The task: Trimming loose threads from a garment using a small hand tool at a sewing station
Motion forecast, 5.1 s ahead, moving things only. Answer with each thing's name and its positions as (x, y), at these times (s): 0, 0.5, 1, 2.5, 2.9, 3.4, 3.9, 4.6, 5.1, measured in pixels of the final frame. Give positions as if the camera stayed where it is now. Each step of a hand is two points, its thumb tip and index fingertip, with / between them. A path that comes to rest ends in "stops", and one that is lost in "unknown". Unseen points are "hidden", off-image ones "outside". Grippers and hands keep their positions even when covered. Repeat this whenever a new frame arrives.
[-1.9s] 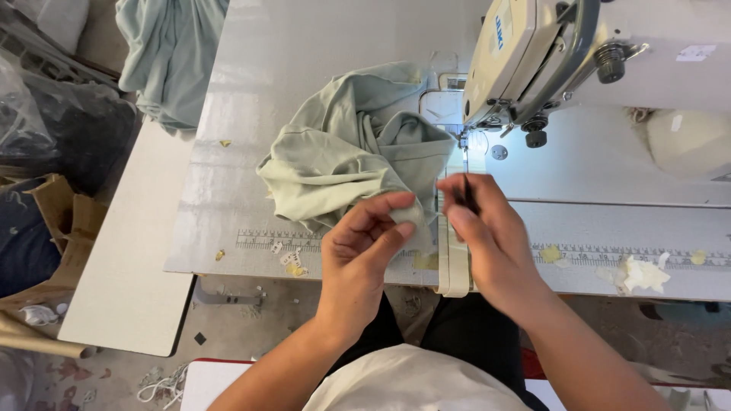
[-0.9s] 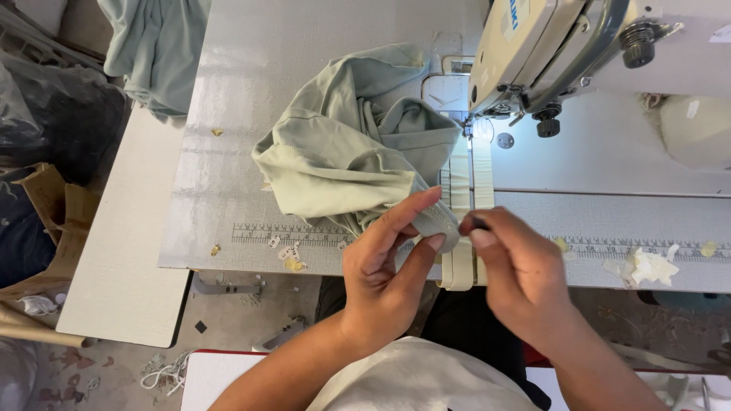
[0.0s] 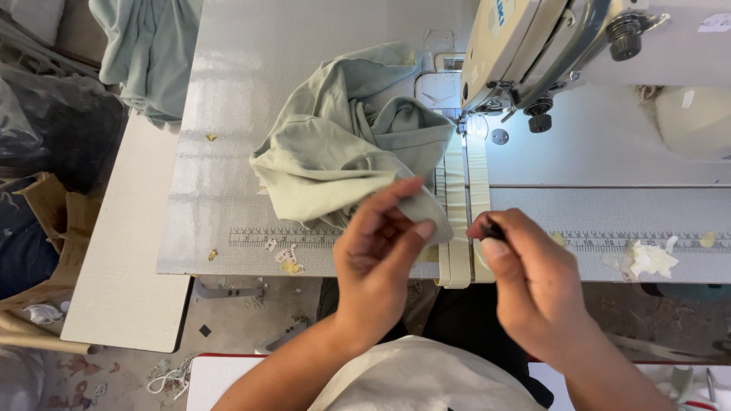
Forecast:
black thread snips: (493, 231) (463, 228) (488, 229) (480, 235) (473, 197) (451, 227) (481, 216) (455, 219) (459, 228)
left hand: (428, 227)/(417, 186) (433, 222)/(416, 177) (439, 225)/(416, 169) (404, 218)/(392, 176) (408, 224)/(402, 194) (425, 226)/(413, 188) (423, 215)/(404, 174) (427, 216)/(403, 172) (425, 217)/(396, 167)
right hand: (490, 243)/(470, 239) (465, 242)/(457, 220) (486, 240)/(470, 232) (442, 236)/(438, 226) (447, 211)/(443, 204) (452, 238)/(445, 220) (481, 227)/(465, 222) (476, 223)/(464, 216) (463, 239)/(454, 226)

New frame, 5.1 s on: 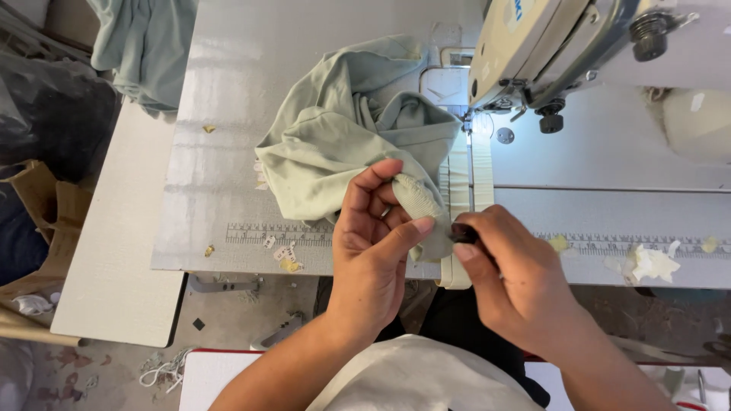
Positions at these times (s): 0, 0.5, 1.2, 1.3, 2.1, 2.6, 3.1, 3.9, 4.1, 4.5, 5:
pale green garment: (356, 140) (361, 141) (415, 163) (417, 164) (339, 96) (344, 156) (350, 150) (354, 150) stops
black thread snips: (463, 233) (461, 233) (532, 166) (566, 145) (582, 187) (467, 202) (474, 192) (474, 205) (485, 213) (476, 230) (477, 225)
left hand: (427, 222)/(398, 167) (436, 232)/(406, 172) (344, 112)/(365, 85) (361, 118)/(367, 111) unknown
right hand: (466, 246)/(456, 230) (462, 246)/(454, 227) (482, 157)/(477, 148) (511, 135)/(495, 128) (516, 183)/(504, 162) (457, 204)/(462, 196) (462, 191)/(472, 193) (461, 202)/(467, 205) (463, 207)/(468, 196) (471, 201)/(466, 207) (472, 196)/(467, 202)

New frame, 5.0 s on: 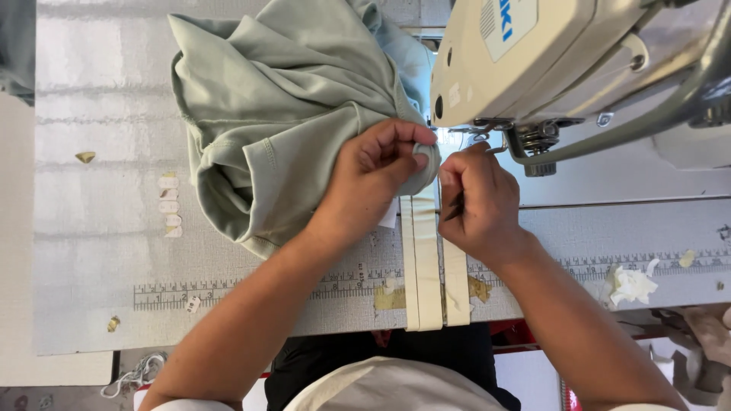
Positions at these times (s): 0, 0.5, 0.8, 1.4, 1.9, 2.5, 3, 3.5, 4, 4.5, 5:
pale green garment: (302, 119) (305, 117) (307, 120) (309, 95) (298, 116) (302, 119) stops
black thread snips: (456, 205) (467, 191) (470, 197) (470, 211) (453, 183) (447, 171) (443, 170) (440, 172) (444, 170) (443, 171) (437, 173)
left hand: (423, 157)/(433, 138) (426, 157)/(437, 137) (424, 163)/(441, 133) (423, 164)/(443, 129) (412, 171)/(422, 146) (405, 165)/(415, 141) (405, 167)/(415, 143) (406, 166)/(415, 141) stops
right hand: (450, 171)/(443, 176) (443, 166)/(446, 164) (452, 168)/(448, 175) (445, 189)/(446, 199) (435, 189)/(451, 168) (432, 168)/(450, 169) (430, 168)/(450, 170) (428, 173)/(444, 170) (432, 169)/(448, 165) (432, 168)/(448, 167) (430, 170)/(443, 171)

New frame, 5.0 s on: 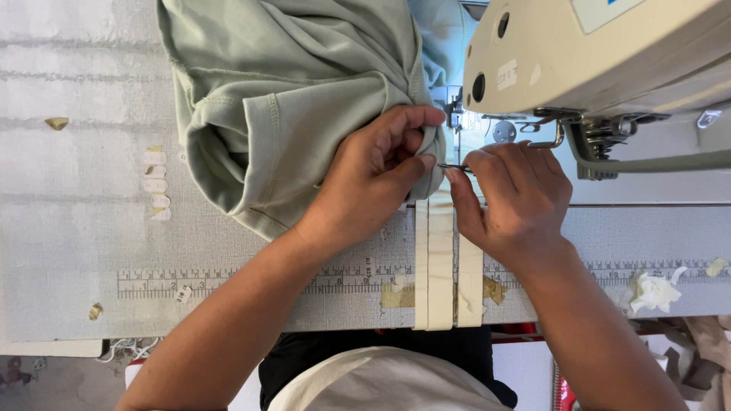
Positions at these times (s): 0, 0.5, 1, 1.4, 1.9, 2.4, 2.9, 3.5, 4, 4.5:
pale green garment: (306, 96) (308, 97) (307, 95) (310, 96) (308, 96) (310, 95) (308, 95) (310, 93) (315, 93) (313, 83)
black thread snips: (461, 169) (470, 169) (467, 168) (467, 168) (463, 169) (457, 168) (468, 168) (462, 169) (459, 171) (487, 184)
left hand: (430, 160)/(444, 124) (436, 163)/(446, 125) (434, 162)/(444, 124) (435, 163)/(447, 126) (435, 162)/(445, 126) (438, 163)/(451, 125) (435, 163)/(444, 118) (434, 162)/(445, 116) (440, 166)/(452, 124) (451, 162)/(460, 142)
right hand: (454, 166)/(469, 166) (461, 167)/(475, 164) (459, 166)/(475, 166) (460, 166)/(475, 166) (461, 165)/(476, 164) (466, 171)/(472, 176) (465, 167)/(476, 167) (461, 167)/(472, 171) (464, 173)/(473, 181) (457, 167)/(463, 183)

